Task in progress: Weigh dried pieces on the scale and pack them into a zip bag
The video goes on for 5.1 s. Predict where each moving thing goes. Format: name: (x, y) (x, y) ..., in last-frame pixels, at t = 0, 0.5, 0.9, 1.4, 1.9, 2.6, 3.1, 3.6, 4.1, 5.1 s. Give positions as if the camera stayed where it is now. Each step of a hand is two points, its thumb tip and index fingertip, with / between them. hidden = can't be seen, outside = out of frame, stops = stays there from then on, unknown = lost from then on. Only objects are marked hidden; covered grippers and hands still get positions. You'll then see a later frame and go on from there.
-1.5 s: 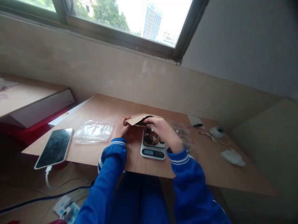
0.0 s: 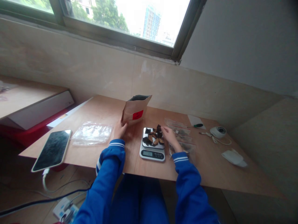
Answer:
clear zip bag: (93, 133) (93, 133) (93, 133) (93, 133) (93, 133) (94, 132) (149, 142) (149, 133) (153, 133) (139, 140)
dark dried piece: (159, 128) (162, 129) (171, 150) hidden hidden hidden hidden hidden hidden hidden
right hand: (161, 126)/(158, 128) (164, 128)/(162, 128) (174, 151)/(171, 149) (162, 146)/(158, 143) (177, 160)/(174, 154) (190, 169)/(184, 163) (169, 153)/(152, 144) (161, 145)/(158, 144) (164, 138)/(161, 143) (153, 141)/(151, 134)

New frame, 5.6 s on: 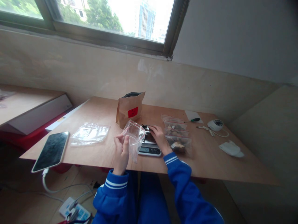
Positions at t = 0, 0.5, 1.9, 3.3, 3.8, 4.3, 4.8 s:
clear zip bag: (134, 138) (138, 139) (133, 140) (138, 143) (133, 143) stops
bunch of dried brown pieces: (149, 135) (152, 117) (134, 145) (139, 143) (134, 145) stops
left hand: (127, 137)/(126, 136) (131, 138)/(129, 138) (126, 140)/(123, 142) (131, 143)/(128, 143) (125, 143)/(123, 144) stops
right hand: (151, 131)/(147, 127) (151, 120)/(149, 120) (154, 117)/(153, 116) (151, 129)/(151, 122) (153, 136)/(150, 131) (154, 135)/(150, 131) (156, 129)/(153, 128)

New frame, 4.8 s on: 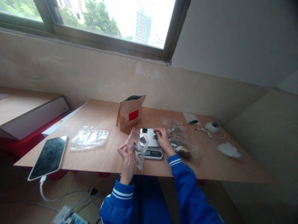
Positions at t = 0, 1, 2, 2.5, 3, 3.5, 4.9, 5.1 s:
clear zip bag: (137, 147) (141, 144) (132, 146) (131, 144) (134, 146) (140, 147) (150, 158) (151, 164)
bunch of dried brown pieces: (137, 149) (141, 144) (132, 148) (131, 146) (133, 147) (139, 149) (148, 161) (149, 168)
left hand: (130, 146)/(127, 147) (135, 141)/(133, 141) (125, 145)/(123, 146) (126, 144)/(123, 146) (126, 146)/(123, 147) (130, 145)/(128, 146) (129, 156)/(133, 153) (135, 154)/(134, 152)
right hand: (157, 132)/(154, 131) (149, 125)/(143, 123) (153, 132)/(151, 127) (147, 127)/(144, 124) (147, 129)/(146, 126) (146, 148)/(149, 140) (173, 154)/(169, 151) (175, 156)/(169, 153)

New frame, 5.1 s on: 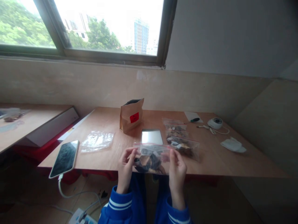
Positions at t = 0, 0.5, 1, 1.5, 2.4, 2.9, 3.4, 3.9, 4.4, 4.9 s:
clear zip bag: (150, 159) (153, 156) (156, 149) (160, 151) (158, 155) (159, 156) (154, 158) (155, 159) (155, 160) (154, 161)
bunch of dried brown pieces: (149, 162) (152, 158) (154, 151) (157, 153) (156, 156) (157, 158) (154, 160) (155, 161) (155, 163) (154, 164)
left hand: (135, 151)/(135, 149) (138, 146)/(139, 148) (140, 142)/(139, 143) (144, 143)/(143, 144) (143, 147)/(143, 147) (146, 150)/(146, 150) (143, 151)/(144, 152) (144, 153)/(143, 154) (142, 151)/(142, 153) (146, 153)/(146, 153)
right hand: (171, 150)/(168, 149) (174, 148)/(171, 147) (178, 143)/(174, 144) (183, 148)/(179, 144) (176, 151)/(174, 150) (179, 150)/(177, 150) (169, 153)/(167, 150) (171, 153)/(170, 152) (169, 153)/(166, 151) (165, 154)/(163, 151)

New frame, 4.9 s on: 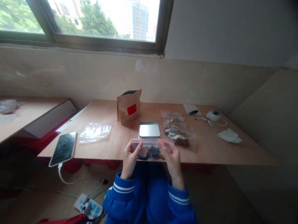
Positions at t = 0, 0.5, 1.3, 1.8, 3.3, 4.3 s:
left hand: (142, 143)/(142, 143) (140, 143)/(140, 143) (140, 144)/(140, 145) (143, 145)/(142, 144) (148, 148)/(147, 146) (147, 147)/(147, 147)
right hand: (160, 143)/(159, 141) (160, 145)/(158, 143) (161, 145)/(159, 146) (157, 148)/(155, 141) (153, 147)/(151, 147) (151, 145)/(149, 146)

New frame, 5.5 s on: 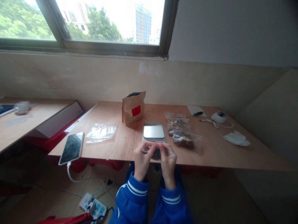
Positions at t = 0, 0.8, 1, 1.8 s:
clear zip bag: (155, 151) (183, 150) (186, 147) (179, 137)
bunch of dried brown pieces: (156, 154) (181, 153) (184, 150) (178, 140)
left hand: (155, 145)/(155, 146) (150, 142)/(150, 137) (143, 143)/(145, 142) (134, 117)/(122, 110)
right hand: (160, 144)/(157, 146) (193, 139)/(194, 139) (195, 139)/(206, 138) (178, 137)/(184, 133)

